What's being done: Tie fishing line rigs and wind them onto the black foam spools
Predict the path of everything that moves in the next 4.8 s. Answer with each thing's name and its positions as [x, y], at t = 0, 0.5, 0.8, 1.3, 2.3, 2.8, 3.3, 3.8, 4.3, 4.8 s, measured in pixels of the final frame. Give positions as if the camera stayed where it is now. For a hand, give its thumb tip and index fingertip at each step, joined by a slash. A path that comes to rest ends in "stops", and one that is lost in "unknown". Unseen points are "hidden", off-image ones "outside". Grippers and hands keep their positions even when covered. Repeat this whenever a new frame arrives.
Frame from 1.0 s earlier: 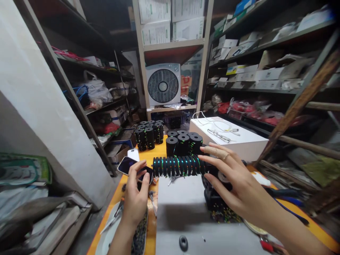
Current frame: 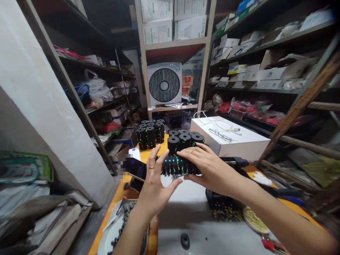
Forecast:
stack of black foam spools with green beads: [181, 166] [180, 165] [179, 165] [177, 165] [84, 172] [132, 130] [159, 134] [164, 133] [167, 129] [166, 128]
left hand: [177, 177]/[168, 151] [151, 171]/[153, 164] [149, 171]/[151, 163] [146, 174]/[149, 166] [56, 185]/[57, 172] [119, 125]/[130, 117] [157, 132]/[161, 128] [160, 134]/[164, 131] [165, 130]/[168, 126] [165, 130]/[169, 124]
right hand: [187, 175]/[178, 152] [206, 174]/[195, 151] [191, 182]/[179, 150] [210, 162]/[196, 144] [122, 177]/[113, 156] [138, 142]/[144, 133] [159, 141]/[163, 140] [163, 140]/[167, 139] [164, 135]/[167, 134] [161, 133]/[164, 131]

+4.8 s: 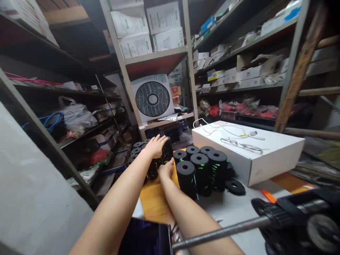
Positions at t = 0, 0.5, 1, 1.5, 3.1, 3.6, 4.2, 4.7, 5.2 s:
stack of black foam spools with green beads: [178, 158] [178, 158] [178, 158] [181, 160] [127, 225] [167, 232] [236, 237] [221, 230] [219, 222]
left hand: [166, 151]/[168, 142] [159, 168]/[160, 159] [170, 177]/[169, 172] unknown
right hand: [161, 157]/[165, 153] [149, 207]/[149, 190] unknown

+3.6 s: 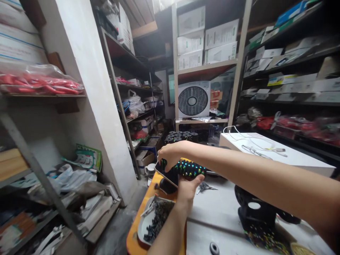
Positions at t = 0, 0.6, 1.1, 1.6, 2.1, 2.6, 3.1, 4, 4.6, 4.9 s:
stack of black foam spools with green beads: [184, 168] [215, 177] [210, 175] [211, 174] [206, 174] [214, 177] [214, 178] [210, 174] [213, 177] [213, 176]
left hand: [204, 174]/[192, 164] [227, 194]/[211, 182] [185, 172]/[185, 170] [192, 162]/[186, 168] [190, 162]/[188, 166] [190, 168]/[188, 164] [196, 171]/[195, 165] [199, 172]/[199, 165] [201, 173]/[198, 166] [203, 177]/[201, 167]
right hand: [167, 172]/[159, 166] [194, 180]/[180, 175] [218, 149]/[207, 136] [231, 178]/[222, 168] [199, 179]/[197, 159] [193, 163]/[192, 170] [195, 169]/[197, 171] [195, 176]/[198, 166] [199, 170]/[200, 168] [203, 170]/[207, 173]

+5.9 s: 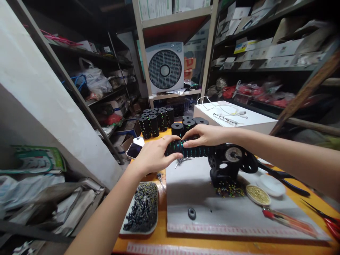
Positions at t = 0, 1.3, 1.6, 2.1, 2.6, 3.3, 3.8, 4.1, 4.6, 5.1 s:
left hand: [183, 155]/[180, 141] [189, 153]/[182, 140] [194, 149]/[185, 139] [194, 150]/[188, 140] [203, 152]/[195, 135] [203, 155]/[195, 136] [160, 125]/[179, 116] [135, 127]/[147, 118] [155, 131]/[154, 124] [166, 152]/[166, 141]
right hand: [184, 147]/[181, 145] [201, 134]/[188, 131] [204, 131]/[194, 132] [199, 149]/[190, 139] [209, 123]/[199, 126] [202, 143]/[200, 148] [205, 113]/[195, 122] [167, 148]/[166, 143] [159, 149]/[170, 151] [159, 148]/[162, 144]

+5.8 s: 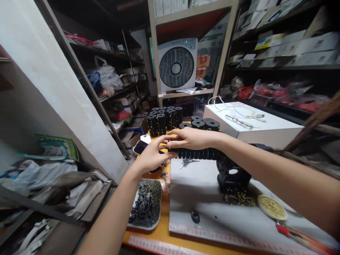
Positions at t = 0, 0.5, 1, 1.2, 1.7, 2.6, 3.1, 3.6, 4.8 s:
stack of black foam spools with green beads: [194, 152] [194, 152] [191, 149] [191, 149] [195, 152] [193, 154] [188, 148] stops
small black rubber ring: [195, 217] [195, 217] [195, 217] [195, 217] [195, 217] [183, 202] [164, 152] [165, 148] [166, 148]
left hand: [179, 153]/[180, 139] [178, 153]/[182, 140] [179, 152]/[182, 140] [180, 154]/[183, 141] [178, 153]/[174, 134] [184, 202]/[186, 193] [168, 145]/[167, 145] [166, 147]/[161, 142] [157, 142]/[157, 137]
right hand: [167, 145]/[169, 142] [179, 153]/[181, 147] [181, 156]/[180, 140] [181, 155]/[177, 139] [170, 148]/[173, 143] [165, 154]/[171, 150] [170, 162]/[172, 151] stops

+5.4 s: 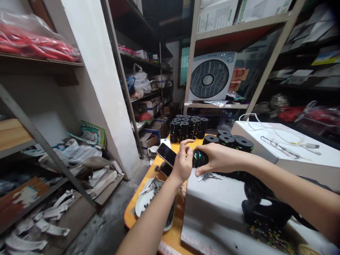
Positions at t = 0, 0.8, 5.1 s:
right hand: [195, 175]/[193, 156] [201, 170]/[209, 161] unknown

